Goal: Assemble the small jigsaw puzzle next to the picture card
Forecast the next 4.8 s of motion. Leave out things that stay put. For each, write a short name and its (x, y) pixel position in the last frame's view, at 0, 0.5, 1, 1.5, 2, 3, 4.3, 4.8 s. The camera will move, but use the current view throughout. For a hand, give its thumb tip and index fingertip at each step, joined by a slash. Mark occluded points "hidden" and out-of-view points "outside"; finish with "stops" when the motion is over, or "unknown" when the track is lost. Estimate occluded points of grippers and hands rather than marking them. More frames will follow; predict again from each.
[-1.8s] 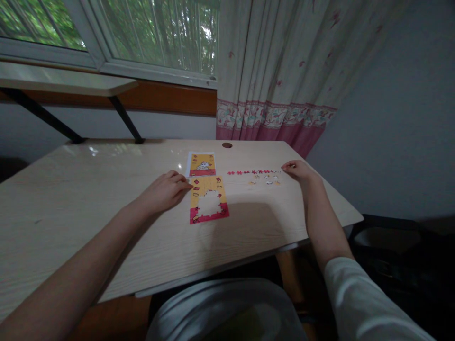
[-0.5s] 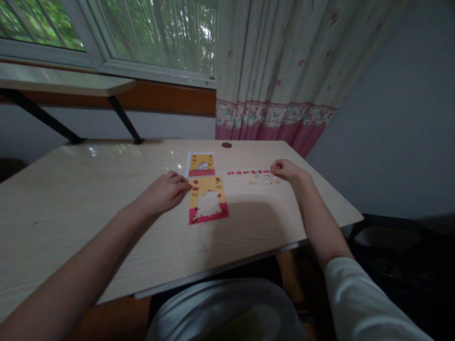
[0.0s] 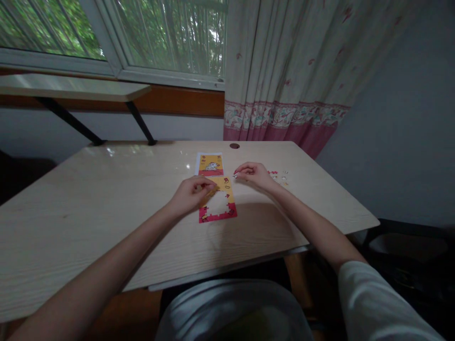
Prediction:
white jigsaw piece with red and dark markings: (235, 175) (220, 188) (218, 187) (226, 179) (219, 190) (217, 194) stops
left hand: (212, 186)/(216, 188) (217, 187)/(216, 191) (214, 186)/(214, 189) (207, 184)/(209, 185) (203, 188)/(207, 187) (206, 195)/(215, 195) stops
right hand: (235, 177)/(236, 174) (219, 189)/(219, 185) (222, 191)/(219, 183) (227, 183)/(226, 177) (221, 192)/(220, 188) (219, 197)/(217, 193) (227, 196)/(225, 187) (233, 190)/(230, 183)

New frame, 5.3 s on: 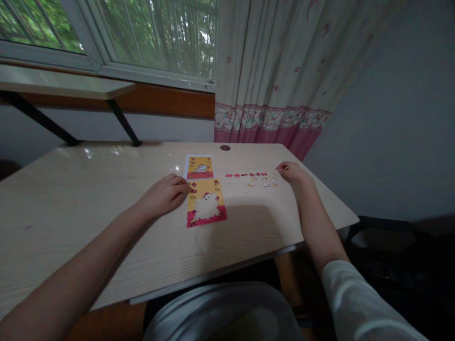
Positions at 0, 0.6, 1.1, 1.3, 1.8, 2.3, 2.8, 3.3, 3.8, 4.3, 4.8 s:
white jigsaw piece with dark lines: (277, 171) (276, 173) (242, 172) (217, 186) (206, 188) (207, 191) (213, 198) (237, 188) stops
left hand: (187, 192)/(192, 193) (187, 192)/(192, 193) (196, 192)/(203, 191) (203, 190)/(206, 191) (204, 190)/(205, 192) (202, 191)/(204, 193) (191, 186)/(194, 188) stops
right hand: (280, 171)/(277, 171) (276, 176)/(276, 174) (242, 175)/(241, 171) (220, 188)/(217, 182) (209, 195)/(206, 186) (212, 195)/(211, 190) (215, 201)/(214, 198) (241, 189)/(239, 188) (259, 181)/(257, 178) (277, 182)/(276, 180) (275, 180)/(274, 179)

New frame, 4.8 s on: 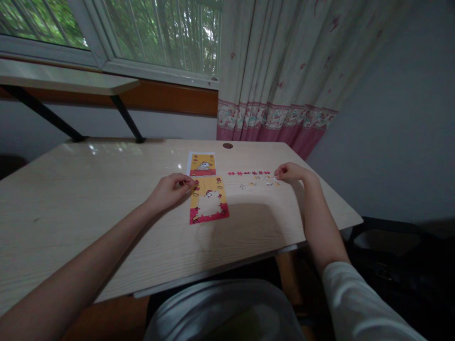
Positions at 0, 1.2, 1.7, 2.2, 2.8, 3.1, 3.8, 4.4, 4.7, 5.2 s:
white and yellow jigsaw piece: (267, 177) (258, 176) (212, 188) (209, 186) (213, 182) (216, 191) (214, 194) stops
left hand: (194, 184)/(196, 185) (194, 184)/(197, 186) (207, 191)/(208, 193) (204, 186)/(204, 189) (201, 182)/(202, 183) (195, 189)/(202, 188) (200, 195)/(211, 195) (206, 196)/(211, 195) (204, 196)/(211, 194) (190, 188)/(195, 186)
right hand: (277, 179)/(276, 178) (260, 181)/(262, 178) (214, 189)/(215, 186) (214, 186)/(214, 184) (219, 184)/(218, 184) (220, 190)/(220, 191) (220, 192)/(219, 193) (222, 194)/(221, 196) (222, 194)/(221, 196) (244, 171)/(241, 173)

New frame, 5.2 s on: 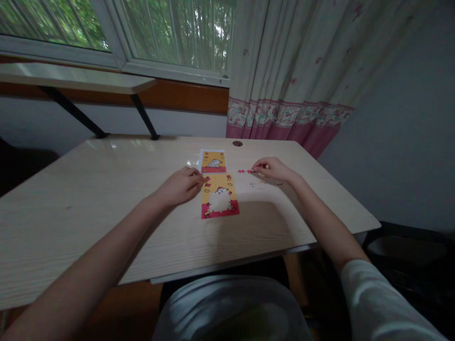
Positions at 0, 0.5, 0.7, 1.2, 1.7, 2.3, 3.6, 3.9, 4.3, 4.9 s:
white jigsaw piece with small markings: (285, 176) (285, 176) (285, 176) (277, 175) stops
left hand: (202, 184)/(206, 182) (201, 185)/(203, 184) (202, 186)/(204, 185) (202, 186)/(203, 184) (202, 186)/(204, 185) (201, 186)/(203, 185) (201, 191)/(209, 196) (201, 192)/(209, 196) (202, 191)/(207, 196) (202, 190)/(205, 195)
right hand: (255, 169)/(251, 171) (292, 167)/(291, 169) (289, 174)/(290, 175) (277, 176)/(278, 177) (286, 182)/(289, 181) (282, 184)/(285, 182) (283, 180)/(285, 181) (277, 177)/(277, 179) (278, 177)/(277, 179) (259, 183)/(253, 179)

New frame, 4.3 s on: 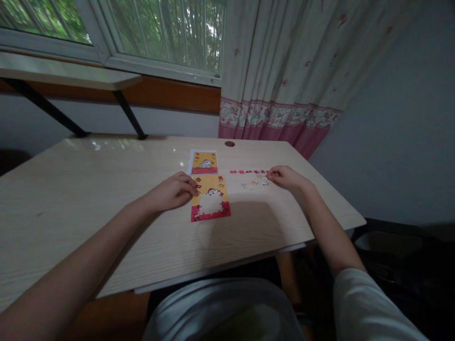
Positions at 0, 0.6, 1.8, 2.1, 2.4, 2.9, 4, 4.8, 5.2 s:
white jigsaw piece with black marks: (264, 183) (264, 183) (264, 183) (264, 183) (264, 183) (265, 183) (212, 187) (211, 188) (211, 195)
left hand: (191, 193)/(197, 198) (191, 192)/(195, 197) (190, 193)/(194, 198) (191, 193)/(194, 198) (191, 193)/(194, 197) (190, 193)/(194, 197) (211, 187)/(211, 191) (208, 187)/(208, 191) (197, 193)/(203, 194)
right hand: (270, 178)/(268, 180) (251, 184)/(244, 180) (245, 190)/(243, 187) (262, 174)/(259, 175) (272, 175)/(269, 176) (265, 186)/(264, 185) (216, 187)/(217, 184) (218, 187)/(218, 187) (217, 196)/(217, 196)

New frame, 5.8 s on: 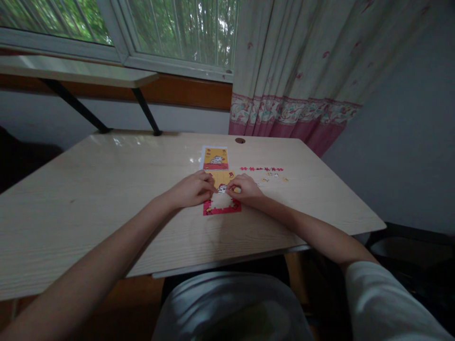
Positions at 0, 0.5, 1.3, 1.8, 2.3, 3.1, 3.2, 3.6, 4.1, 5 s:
mostly yellow jigsaw piece: (286, 179) (286, 179) (286, 179) (286, 179) (286, 179) (284, 179) (280, 181) (279, 182) stops
left hand: (210, 194)/(218, 195) (210, 193)/(218, 195) (210, 194)/(219, 195) (209, 193)/(219, 195) (211, 194)/(218, 193) (202, 183)/(204, 184) stops
right hand: (227, 191)/(227, 191) (227, 194)/(225, 194) (229, 194)/(226, 193) (234, 191)/(230, 189) (237, 188)/(230, 185) (284, 182)/(284, 182) (281, 182)/(283, 183) (280, 184)/(280, 182) (277, 185)/(278, 183) (279, 174)/(276, 173)

